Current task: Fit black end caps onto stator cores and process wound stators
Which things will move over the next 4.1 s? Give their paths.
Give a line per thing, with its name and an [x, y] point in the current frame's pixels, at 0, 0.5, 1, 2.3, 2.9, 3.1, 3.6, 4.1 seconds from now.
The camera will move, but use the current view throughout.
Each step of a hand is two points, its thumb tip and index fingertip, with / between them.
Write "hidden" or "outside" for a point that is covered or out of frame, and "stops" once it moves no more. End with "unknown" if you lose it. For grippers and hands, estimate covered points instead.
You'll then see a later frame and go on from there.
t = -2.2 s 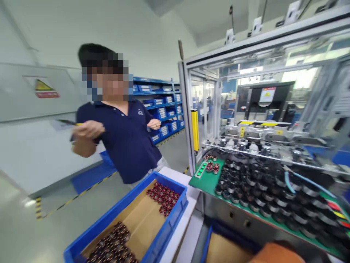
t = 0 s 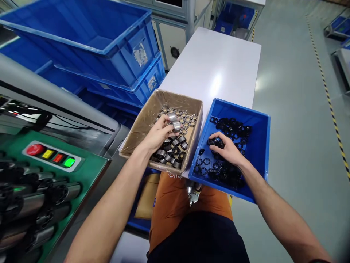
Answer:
handful of black end caps: [217, 143] [202, 137] [201, 144] [205, 143] stops
bunch of silver stator cores: [174, 123] [184, 142] [185, 144] [189, 146] [186, 148] [183, 146] [185, 144] [189, 145]
left hand: [176, 124]/[176, 122] [181, 126]/[188, 135] [185, 135]/[191, 134] [192, 137]/[198, 132] [202, 146]/[194, 145] [196, 143]/[191, 144] [184, 132]/[190, 135] [188, 134]/[194, 135]
right hand: [208, 146]/[208, 140] [192, 141]/[193, 130] [186, 151]/[190, 138] [191, 151]/[195, 140] [197, 143]/[196, 140] [197, 142]/[196, 138] [193, 147]/[199, 143] [188, 152]/[192, 138]

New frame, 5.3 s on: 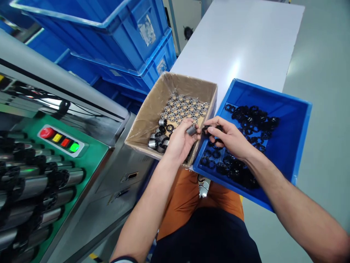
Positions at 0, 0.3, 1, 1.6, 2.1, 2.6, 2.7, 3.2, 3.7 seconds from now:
handful of black end caps: [214, 131] [213, 134] [216, 134] [218, 135] [219, 135] [225, 132] [225, 133] [226, 133] [223, 134]
silver stator core: [191, 130] [193, 136] [199, 135] [201, 136] [201, 136] [195, 139] [202, 144] [192, 140] [198, 135]
left hand: [196, 121]/[192, 121] [194, 118]/[204, 122] [197, 125]/[205, 121] [199, 126]/[207, 124] [202, 130]/[207, 123] [214, 135]/[202, 135] [223, 145]/[210, 139] [208, 137]/[199, 133] [196, 125]/[202, 131]
right hand: [203, 132]/[204, 127] [203, 134]/[205, 129] [205, 131]/[204, 129] [205, 132]/[208, 132] [205, 131]/[207, 133] [217, 116]/[214, 117] [218, 116]/[214, 117] [204, 138]/[205, 130] [206, 131]/[204, 126]

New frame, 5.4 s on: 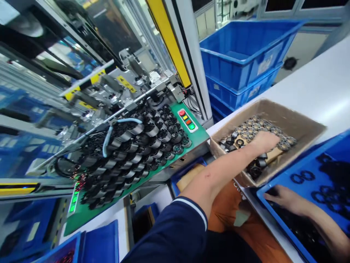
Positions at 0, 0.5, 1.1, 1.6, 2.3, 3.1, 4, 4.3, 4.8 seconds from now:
bunch of silver stator cores: hidden [265, 149] [269, 162] [276, 168] [278, 170] [271, 163] [278, 169] stops
handful of black end caps: hidden [262, 186] [305, 174] [305, 176] [308, 179] [315, 179] [321, 180] [316, 180] [308, 181]
left hand: [280, 130]/[279, 133] [270, 142]/[272, 144] [279, 144]/[276, 155] [285, 154]/[286, 153] [289, 157]/[291, 160] [278, 150]/[274, 160] [284, 156]/[286, 160] [283, 158]/[290, 158] [297, 170]/[288, 159]
right hand: [254, 194]/[265, 196] [251, 191]/[253, 190] [295, 170]/[285, 162] [285, 166]/[287, 164] [287, 166]/[289, 170] [293, 168]/[311, 174] [297, 166]/[297, 164] [292, 168]/[289, 163] [291, 169]/[286, 163]

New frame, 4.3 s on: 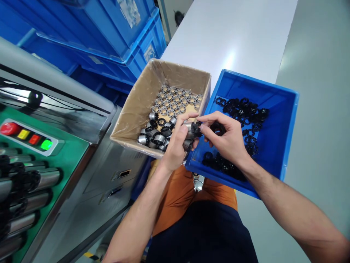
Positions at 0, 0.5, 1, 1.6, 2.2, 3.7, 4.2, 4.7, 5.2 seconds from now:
handful of black end caps: [217, 129] [213, 132] [218, 116] [202, 127] [197, 129] [199, 124] [195, 129] hidden hidden
left hand: [186, 122]/[197, 117] [200, 127]/[196, 118] [193, 104]/[185, 97] [181, 109]/[192, 124] [187, 123]/[196, 116] [185, 109]/[192, 116] [190, 118]/[200, 120] [177, 124]/[180, 117] [179, 113]/[183, 105]
right hand: [199, 126]/[196, 123] [200, 128]/[194, 124] [207, 118]/[212, 110] [194, 138]/[196, 120] [191, 139]/[193, 123] [193, 138]/[199, 116] [192, 142]/[195, 124] [234, 163]/[218, 150] [229, 167]/[207, 163]

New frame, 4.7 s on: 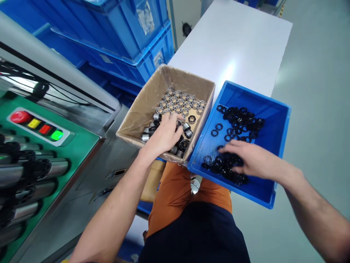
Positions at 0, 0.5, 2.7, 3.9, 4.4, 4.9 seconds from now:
bunch of silver stator cores: hidden hidden hidden [199, 123] [193, 124] [197, 130]
left hand: [181, 126]/[184, 121] [183, 117]/[186, 109] unknown
right hand: [232, 167]/[217, 154] [226, 172]/[205, 166] unknown

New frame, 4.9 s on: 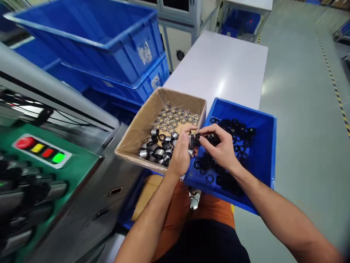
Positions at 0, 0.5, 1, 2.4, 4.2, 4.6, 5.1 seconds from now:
bunch of silver stator cores: [191, 144] [192, 147] [191, 147] [189, 143] [187, 145] [185, 147] [183, 148]
handful of black end caps: [212, 140] [211, 142] [210, 142] [211, 140] [206, 143] [201, 146] [202, 147]
left hand: [186, 130]/[196, 131] [185, 132]/[198, 132] [186, 132]/[199, 133] [190, 132]/[194, 128] [185, 132]/[197, 135] [181, 132]/[194, 135] [172, 134]/[195, 137]
right hand: [199, 138]/[197, 134] [197, 139]/[194, 138] [197, 140]/[198, 140] [199, 136]/[203, 134] [190, 152]/[196, 139] [189, 154]/[186, 139] [186, 158]/[189, 142]

